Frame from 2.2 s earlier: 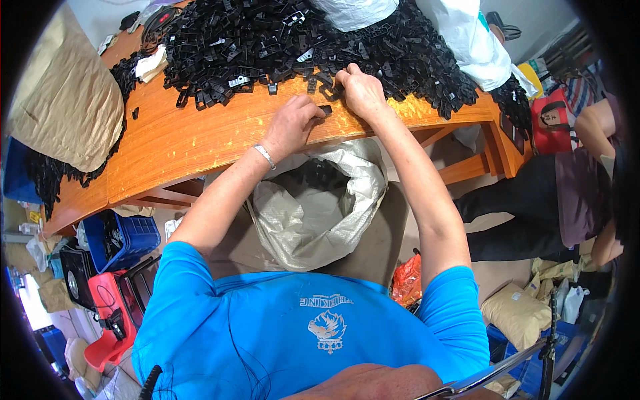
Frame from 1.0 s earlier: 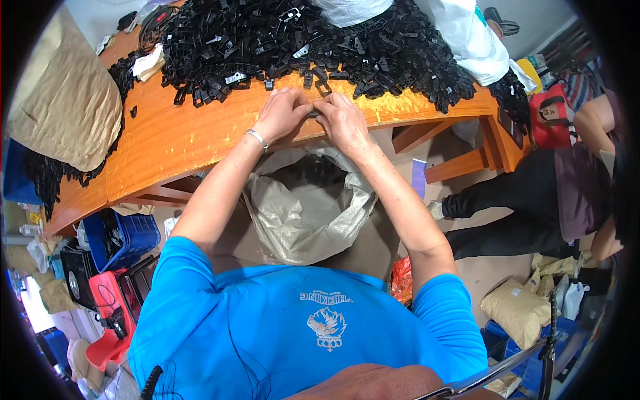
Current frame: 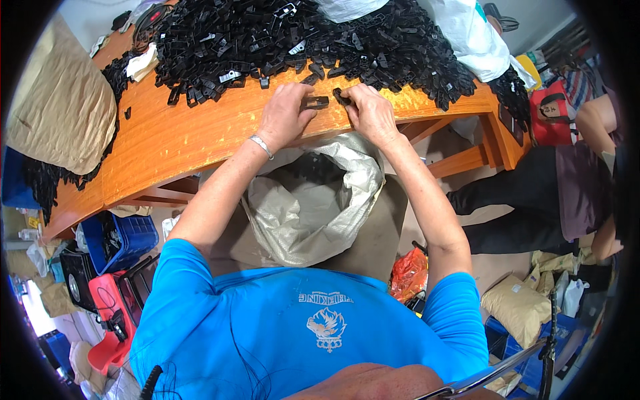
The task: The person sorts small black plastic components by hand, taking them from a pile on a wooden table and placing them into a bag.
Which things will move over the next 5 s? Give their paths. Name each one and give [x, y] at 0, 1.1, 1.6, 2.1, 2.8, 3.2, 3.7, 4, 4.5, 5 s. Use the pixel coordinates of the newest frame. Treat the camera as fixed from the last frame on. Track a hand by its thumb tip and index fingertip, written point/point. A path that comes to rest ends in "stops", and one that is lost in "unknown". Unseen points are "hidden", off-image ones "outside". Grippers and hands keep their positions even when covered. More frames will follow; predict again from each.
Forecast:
black plastic buckle frame: [316, 102] [314, 106] [313, 128] hidden hidden hidden hidden hidden hidden hidden
black plastic clip piece: [341, 97] [319, 104] [318, 128] hidden hidden hidden hidden hidden hidden hidden
black plastic clip piece: [310, 80] [310, 80] [310, 80] [305, 84] [325, 100] [317, 99] [307, 103] [307, 106] hidden hidden
black plastic buckle frame: hidden hidden hidden hidden hidden hidden [291, 84] [291, 84] [291, 84] [307, 96]
left hand: [312, 111]/[311, 92] [312, 111]/[306, 103] [306, 112]/[299, 109] [270, 88]/[270, 79] [300, 108]/[303, 90] [298, 107]/[296, 92] [298, 116]/[292, 102] [301, 105]/[298, 103] [285, 92]/[293, 77] [303, 99]/[295, 92]
right hand: [349, 107]/[347, 94] [323, 112]/[322, 99] [318, 135]/[320, 120] [318, 86]/[311, 77] [325, 109]/[332, 100] [318, 107]/[323, 96] [311, 109]/[309, 98] [310, 112]/[306, 101] [310, 153]/[308, 139] [324, 79]/[322, 71]

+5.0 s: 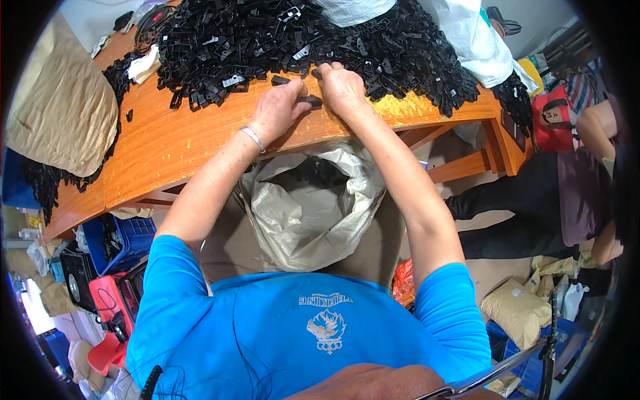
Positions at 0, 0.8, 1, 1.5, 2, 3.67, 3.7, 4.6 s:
black plastic buckle frame: [311, 101] [314, 122] [318, 121] [320, 121] [322, 120] hidden hidden hidden
black plastic clip piece: [317, 74] [326, 98] [327, 107] [328, 110] [325, 118] hidden hidden hidden
black plastic buckle frame: [281, 81] [281, 81] [281, 81] [281, 81] [281, 81] [300, 102] [300, 102] [311, 144]
black plastic clip piece: hidden hidden hidden hidden hidden [314, 94] [311, 97] [313, 146]
left hand: [307, 104]/[300, 97] [308, 125]/[301, 108] [313, 123]/[310, 108] [312, 118]/[312, 106] [311, 122]/[307, 115] [303, 110]/[297, 97] [304, 111]/[297, 97] [299, 89]/[296, 76]
right hand: [328, 84]/[327, 76] [329, 108]/[331, 96] [329, 117]/[331, 104] [332, 119]/[333, 105] [325, 128]/[320, 115] [317, 102]/[319, 90] [315, 103]/[317, 92] [319, 149]/[315, 132]

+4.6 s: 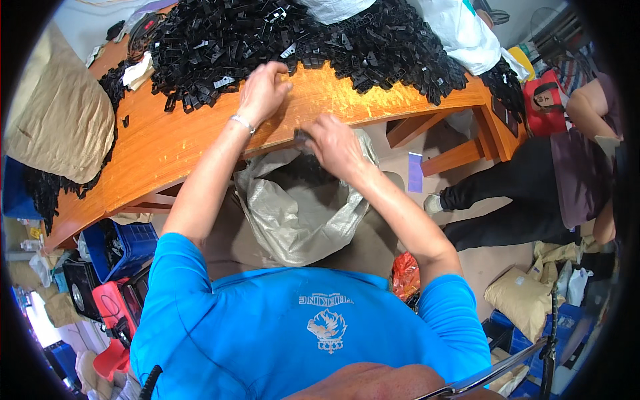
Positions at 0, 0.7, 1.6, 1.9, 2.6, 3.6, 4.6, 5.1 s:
black plastic clip piece: hidden [356, 89] [321, 101] [318, 106] hidden hidden hidden hidden
black plastic buckle frame: hidden hidden hidden hidden hidden [314, 97] [318, 103] [314, 125]
black plastic clip piece: hidden hidden hidden hidden hidden [351, 93] [322, 101] [318, 125]
left hand: [288, 87]/[285, 74] [321, 103]/[313, 92] [313, 111]/[307, 101] [312, 112]/[309, 101] [298, 75]/[300, 71] [309, 106]/[305, 93] [312, 92]/[305, 95] [308, 98]/[307, 96]
right hand: [310, 143]/[305, 127] [360, 96]/[360, 84] [324, 108]/[320, 96] [330, 113]/[320, 96] [356, 99]/[353, 91] [360, 93]/[357, 83] [324, 107]/[322, 93] [322, 136]/[321, 121]

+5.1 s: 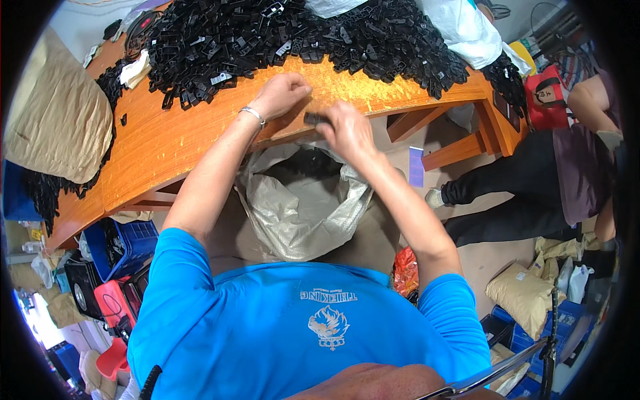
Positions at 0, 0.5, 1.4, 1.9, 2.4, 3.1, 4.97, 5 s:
black plastic buckle frame: hidden hidden [284, 70] [299, 86] [306, 95] [303, 94] hidden hidden
black plastic clip piece: hidden hidden [303, 84] [335, 93] [334, 101] [311, 94] hidden hidden
left hand: [308, 92]/[306, 89] [306, 60]/[314, 44] [284, 83]/[282, 74] [295, 95]/[290, 91] [299, 105]/[299, 79] [300, 99]/[299, 79] [286, 90]/[284, 68] [287, 90]/[285, 71]
right hand: [322, 130]/[321, 115] [311, 202]/[308, 187] [314, 101]/[311, 91] [324, 98]/[338, 90] [344, 104]/[333, 90] [312, 102]/[312, 89] [374, 70]/[380, 62] [373, 70]/[379, 62]

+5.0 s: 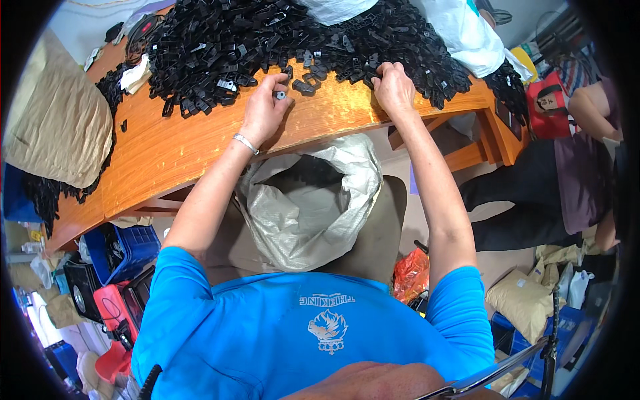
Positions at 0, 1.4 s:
black plastic buckle frame: [280, 95] [290, 104]
black plastic clip piece: [378, 76] [330, 109]
left hand: [287, 100]/[285, 80] [296, 111]/[290, 96]
right hand: [375, 79]/[381, 71] [332, 119]/[336, 109]

